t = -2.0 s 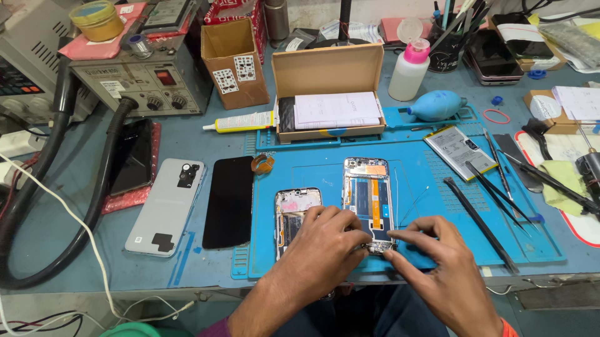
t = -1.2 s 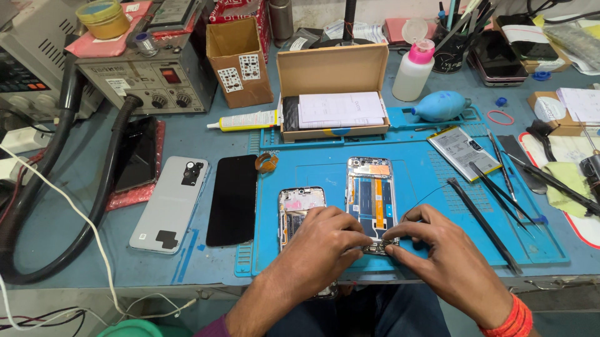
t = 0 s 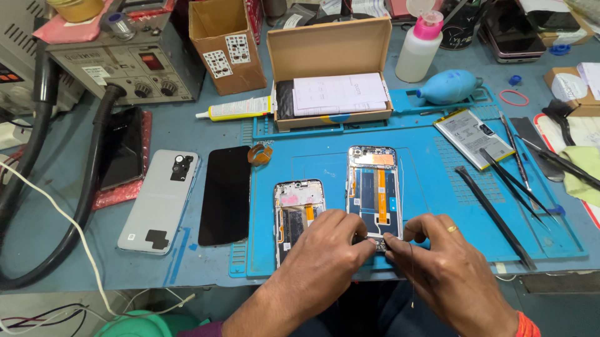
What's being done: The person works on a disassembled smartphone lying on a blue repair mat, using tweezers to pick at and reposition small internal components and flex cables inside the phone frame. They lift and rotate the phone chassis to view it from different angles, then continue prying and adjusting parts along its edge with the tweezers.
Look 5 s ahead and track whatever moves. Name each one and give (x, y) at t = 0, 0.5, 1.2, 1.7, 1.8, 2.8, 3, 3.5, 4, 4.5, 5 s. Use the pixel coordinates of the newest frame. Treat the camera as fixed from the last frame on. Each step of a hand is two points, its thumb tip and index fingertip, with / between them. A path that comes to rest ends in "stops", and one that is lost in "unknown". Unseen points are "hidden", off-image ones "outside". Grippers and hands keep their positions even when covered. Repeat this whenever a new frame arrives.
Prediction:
open phone chassis with orange flex cable and copper patch: (374, 198) (374, 200) (377, 202) (380, 202) (383, 206) (395, 220) stops
left hand: (350, 255)/(368, 247) (354, 265)/(381, 241) (352, 250)/(369, 208) (339, 278)/(349, 230) (321, 280)/(338, 235) (332, 231)/(336, 202) (347, 209)/(351, 184) (348, 186)/(351, 182) (348, 186)/(346, 184) (347, 179)/(345, 178) (337, 189)/(338, 184)
right hand: (391, 264)/(383, 236) (400, 259)/(399, 225) (363, 267)/(418, 197) (381, 248)/(425, 177) (399, 258)/(428, 183) (424, 252)/(433, 179) (426, 252)/(436, 172) (445, 224)/(456, 172) (492, 202)/(497, 184) (414, 210)/(407, 191) (437, 190)/(434, 174)

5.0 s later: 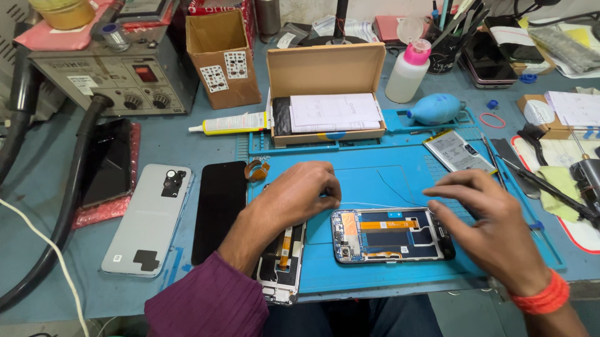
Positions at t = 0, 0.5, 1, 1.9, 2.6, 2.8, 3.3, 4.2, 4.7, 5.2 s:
black tweezers: (491, 195) (491, 195) (491, 195) (495, 198) (429, 203) (409, 192) (403, 192) (398, 189) stops
left hand: (336, 206)/(337, 201) (356, 199)/(352, 196) (362, 174)/(359, 173) (350, 173)/(346, 171) (343, 184)/(340, 179) (343, 191)/(338, 187) (341, 195)/(337, 192) (353, 209)/(345, 204) stops
right hand: (435, 208)/(431, 193) (480, 215)/(478, 200) (478, 215)/(475, 200) (504, 218)/(516, 201) (401, 211)/(406, 194) (386, 205)/(390, 191) (383, 204)/(388, 190) (380, 204)/(383, 191) stops

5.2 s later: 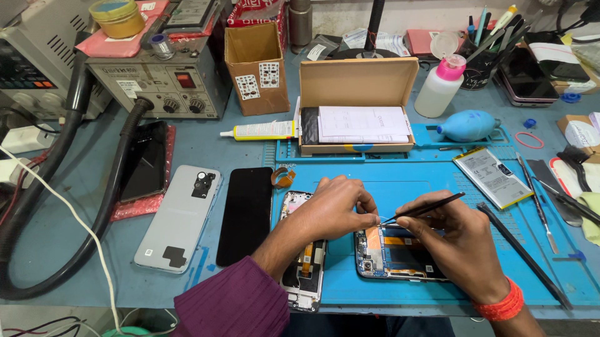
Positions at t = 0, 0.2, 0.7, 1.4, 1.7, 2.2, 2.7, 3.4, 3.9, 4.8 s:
black tweezers: (425, 207) (425, 206) (423, 205) (420, 204) (448, 203) (475, 211) (461, 206) (405, 200) (410, 202) (414, 202)
left hand: (376, 224)/(370, 217) (374, 222)/(369, 216) (373, 223)/(369, 216) (373, 223)/(368, 216) (371, 226)/(367, 219) (373, 224)/(370, 218) (370, 203)/(370, 198) (363, 213)/(368, 197) stops
right hand: (405, 221)/(409, 207) (405, 221)/(409, 207) (404, 220)/(407, 206) (403, 221)/(408, 206) (427, 218)/(432, 204) (447, 218)/(460, 204) (432, 217)/(440, 202) (386, 212)/(392, 199) (390, 214)/(397, 200) (394, 215)/(401, 203)

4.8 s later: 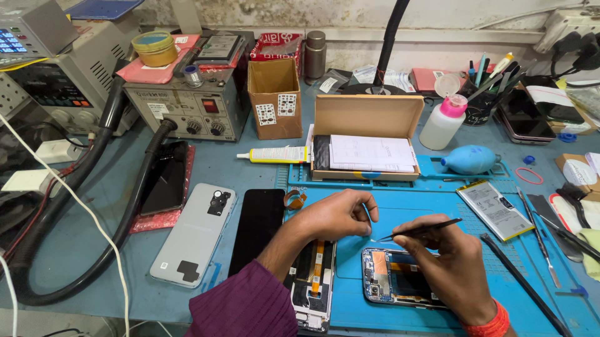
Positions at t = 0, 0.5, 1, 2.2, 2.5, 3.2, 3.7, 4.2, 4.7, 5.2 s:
black tweezers: (420, 229) (412, 232) (411, 231) (410, 230) (420, 229) (514, 267) (520, 270) (542, 267) (529, 265) (518, 262)
left hand: (369, 234)/(373, 220) (368, 246)/(379, 228) (367, 247)/(378, 229) (368, 249)/(377, 232) (367, 250)/(378, 233) (369, 248)/(377, 234) (369, 251)/(379, 237) (373, 244)/(378, 235) (375, 248)/(379, 235) (385, 293)/(392, 241)
right hand: (401, 241)/(408, 230) (396, 246)/(399, 233) (395, 246)/(400, 231) (395, 245)/(398, 229) (402, 243)/(408, 228) (477, 267)/(494, 252) (483, 269)/(503, 255) (508, 261)/(528, 256) (493, 262)/(510, 256) (487, 263)/(503, 253)

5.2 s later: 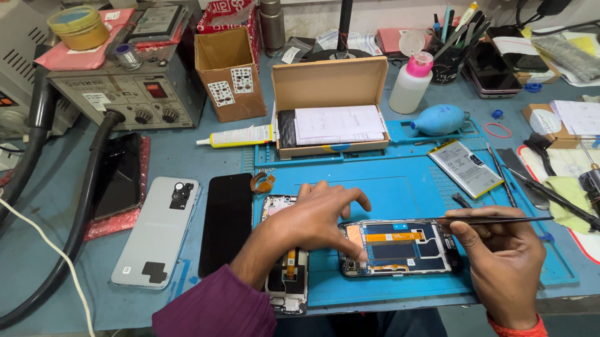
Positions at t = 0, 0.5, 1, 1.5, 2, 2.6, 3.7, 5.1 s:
open phone chassis with orange flex cable and copper patch: (399, 247) (401, 243) (386, 228) (379, 230) stops
black tweezers: (487, 219) (519, 216) (462, 209) (457, 197) (442, 194) (462, 191) (443, 221) (440, 247)
left hand: (361, 267)/(366, 213) (351, 270)/(379, 214) (347, 204)/(358, 175) (360, 215)/(369, 186) (357, 218)/(368, 188) (356, 217)/(368, 186) (357, 213)/(361, 191) (358, 217)/(362, 190)
right hand: (458, 224)/(473, 212) (484, 212)/(503, 210) (448, 215)/(453, 202) (437, 200)/(442, 191) (447, 180)/(439, 184) (433, 193)/(431, 186) (414, 214)/(414, 208) (414, 241)/(415, 227)

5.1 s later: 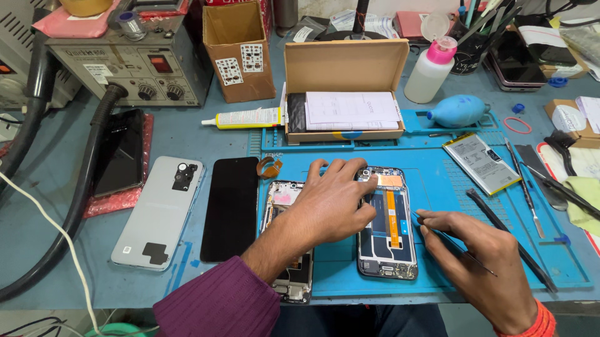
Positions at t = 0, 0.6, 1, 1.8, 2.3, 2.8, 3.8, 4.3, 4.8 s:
black tweezers: (454, 244) (458, 257) (459, 266) (465, 287) (469, 303) (466, 314) (478, 316) (479, 315) (479, 311)
right hand: (426, 236)/(428, 221) (429, 246)/(431, 232) (433, 255)/(435, 244) (432, 274)/(430, 262) (434, 286)/(435, 272) (437, 297)/(441, 290) (442, 294)/(446, 287) (442, 291)/(447, 287) (442, 286)/(445, 282)

